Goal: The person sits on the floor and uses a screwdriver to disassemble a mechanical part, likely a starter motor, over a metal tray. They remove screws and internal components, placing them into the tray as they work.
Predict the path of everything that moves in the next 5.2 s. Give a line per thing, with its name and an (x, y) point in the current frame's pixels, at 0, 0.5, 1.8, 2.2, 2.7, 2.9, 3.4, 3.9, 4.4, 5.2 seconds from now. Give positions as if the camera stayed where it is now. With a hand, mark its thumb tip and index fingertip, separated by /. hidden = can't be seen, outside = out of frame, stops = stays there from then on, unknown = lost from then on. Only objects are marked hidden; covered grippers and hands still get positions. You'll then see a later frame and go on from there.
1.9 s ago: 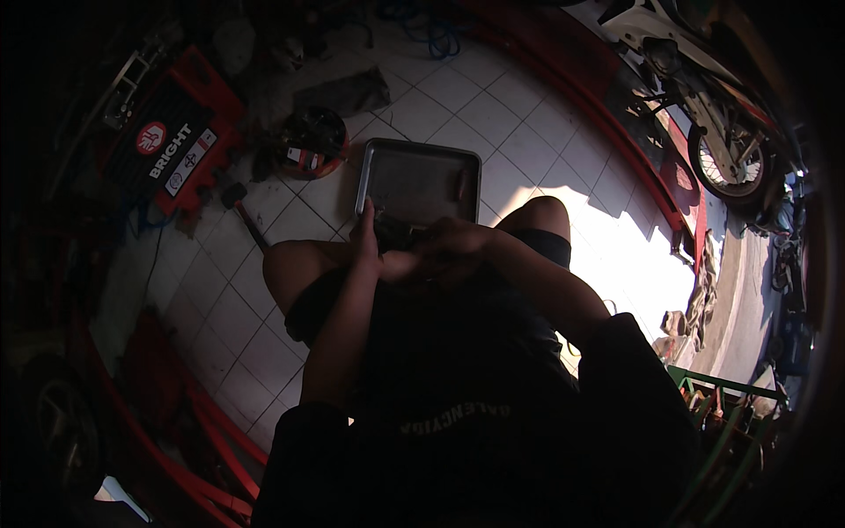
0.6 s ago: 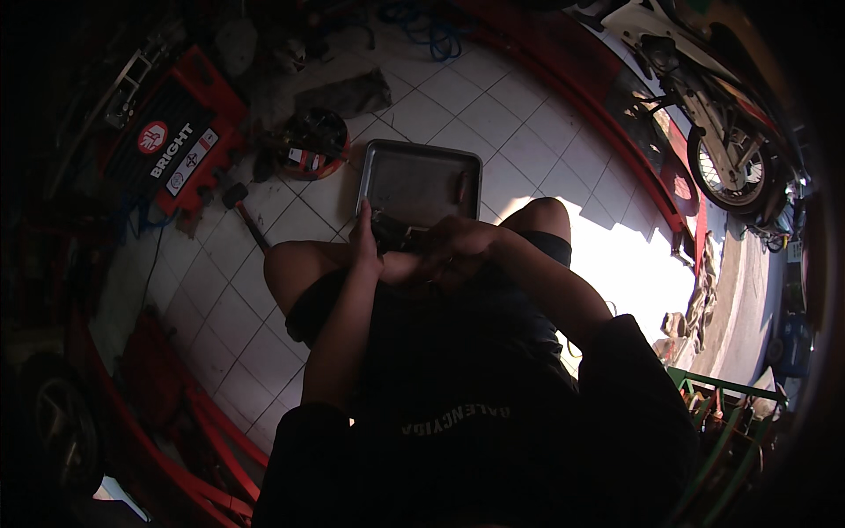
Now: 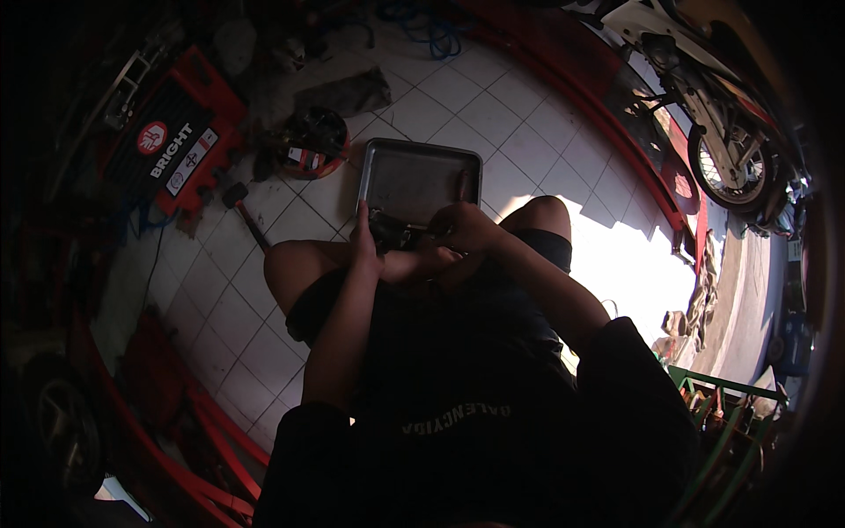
long thin screwdriver: (433, 228) (385, 211) (430, 205) (411, 216) (425, 207) (465, 202) (483, 206) (503, 204) (497, 208) (435, 221)
starter motor end cap: (375, 228) (374, 225) (358, 223) (373, 224) (377, 223) (334, 217) (361, 219) (383, 215) (376, 215) (396, 243)
cylindrical motor casing: (395, 234) (393, 227) (380, 227) (394, 228) (401, 226) (442, 224) (462, 224) (485, 218) (476, 211) (421, 236)
motor armature with shaft: hidden hidden hidden hidden hidden hidden (435, 208) (462, 197) (461, 188) hidden
left hand: (360, 202)/(379, 209) (359, 206)/(382, 208) (339, 209)/(365, 208) (355, 207)/(376, 206) (350, 205)/(372, 208) (304, 209)/(339, 204) (331, 208)/(373, 202) (416, 225)/(377, 190) (342, 205)/(381, 197) (406, 232)/(408, 222)
right hand: (438, 244)/(433, 228) (387, 232)/(397, 223) (424, 209)/(417, 209) (393, 243)/(408, 226) (405, 238)/(419, 224) (446, 237)/(461, 228) (479, 231)/(463, 226) (502, 223)/(483, 229) (496, 215)/(477, 230) (423, 249)/(428, 230)

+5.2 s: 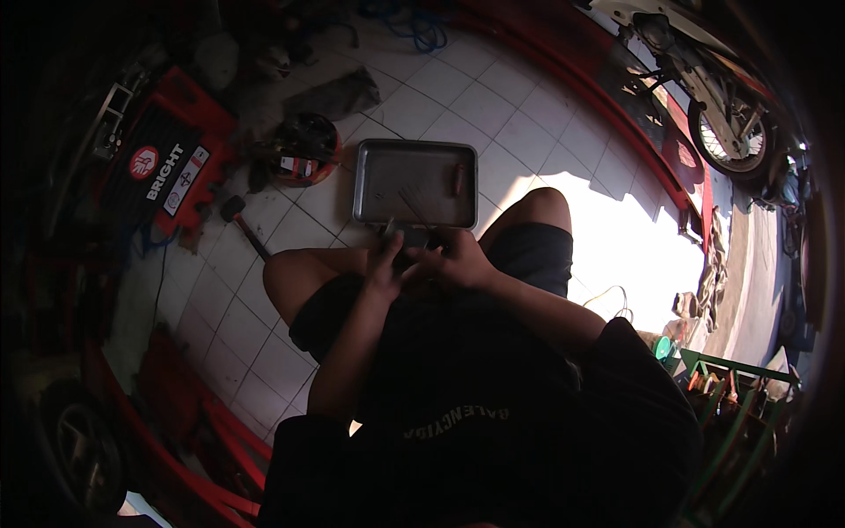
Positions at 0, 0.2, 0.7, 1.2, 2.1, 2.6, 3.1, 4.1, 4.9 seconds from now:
long thin screwdriver: (426, 224) (431, 217) (407, 227) (425, 221) (452, 205) (438, 230) (591, 134) (425, 177) (433, 192)
starter motor end cap: (391, 247) (382, 236) (385, 244) hidden hidden hidden (382, 181) (311, 192) (336, 181)
cylindrical motor casing: (415, 239) (427, 238) (399, 235) (406, 213) (428, 197) (420, 217) (397, 171) (328, 191) (355, 179)
motor armature with shaft: hidden hidden hidden hidden hidden hidden (525, 132) (412, 182) (412, 183)
left hand: (399, 236)/(403, 224) (411, 240)/(391, 226) (407, 238)/(391, 226) (414, 219)/(409, 204) (436, 207)/(428, 185) (424, 224)/(421, 205) (420, 180)/(406, 170) (310, 179)/(327, 188) (338, 168)/(352, 179)
right hand: (416, 254)/(420, 234) (418, 251)/(427, 226) (402, 239)/(413, 234) (428, 229)/(437, 225) (450, 215)/(458, 209) (441, 236)/(450, 234) (572, 127)/(569, 153) (419, 172)/(424, 184) (419, 189)/(420, 194)

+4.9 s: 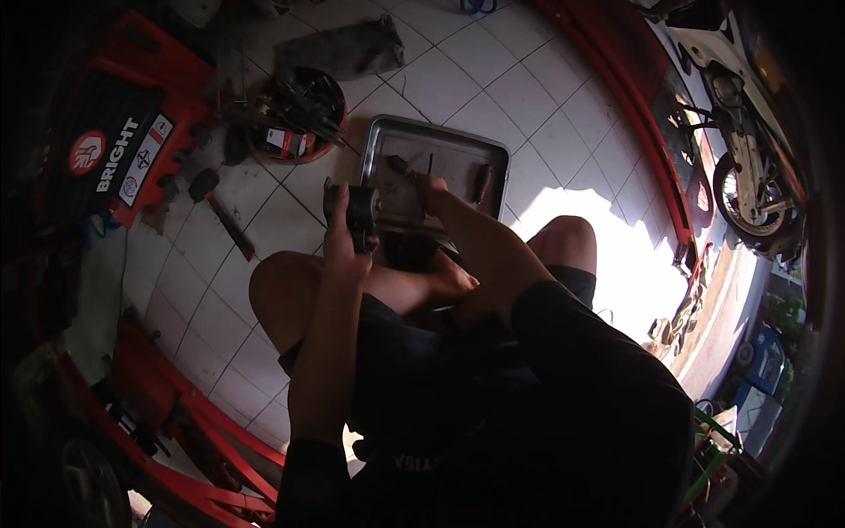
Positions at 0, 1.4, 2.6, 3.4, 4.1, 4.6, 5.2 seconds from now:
long thin screwdriver: (428, 182) (437, 167) (471, 262) (455, 283) (433, 289) (441, 285) (458, 274)
starter motor end cap: (334, 205) (358, 224) (394, 305) (380, 284) (400, 293) (390, 276) (402, 293)
cylindrical motor casing: (362, 206) (426, 178) (441, 201) stops
motor armature with shaft: (403, 168) (374, 189) stops
left hand: (338, 189)/(354, 199) (332, 190)/(350, 196) (352, 296)/(397, 282) (412, 279)/(363, 256) (433, 294)/(380, 272) (427, 287)/(363, 249) (401, 285)/(391, 255)
right hand: (413, 178)/(412, 182) (422, 175)/(437, 173) (470, 273)/(458, 255) (461, 298)/(455, 280) (423, 307)/(426, 282) (426, 297)/(432, 273) (466, 271)/(445, 269)

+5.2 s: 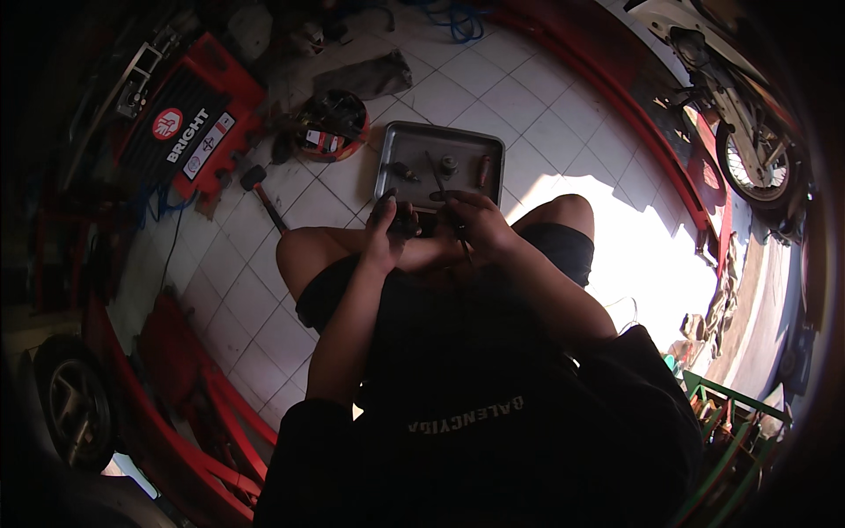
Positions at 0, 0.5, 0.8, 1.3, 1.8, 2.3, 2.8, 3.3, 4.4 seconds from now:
long thin screwdriver: (446, 202) (445, 259) (440, 258) (447, 257) (454, 246) (455, 238) (465, 221) stops
left hand: (399, 208)/(396, 190) (415, 218)/(396, 197) (416, 218)/(400, 197) (417, 223)/(410, 201) (411, 232)/(409, 208) (406, 234)/(400, 211) (418, 236)/(398, 206) stops
right hand: (452, 197)/(437, 199) (448, 250)/(439, 261) (444, 255)/(433, 267) (451, 255)/(442, 267) (456, 252)/(453, 243) (458, 253)/(457, 246) (455, 233)/(459, 222) (450, 225)/(455, 216) (445, 225)/(445, 217)

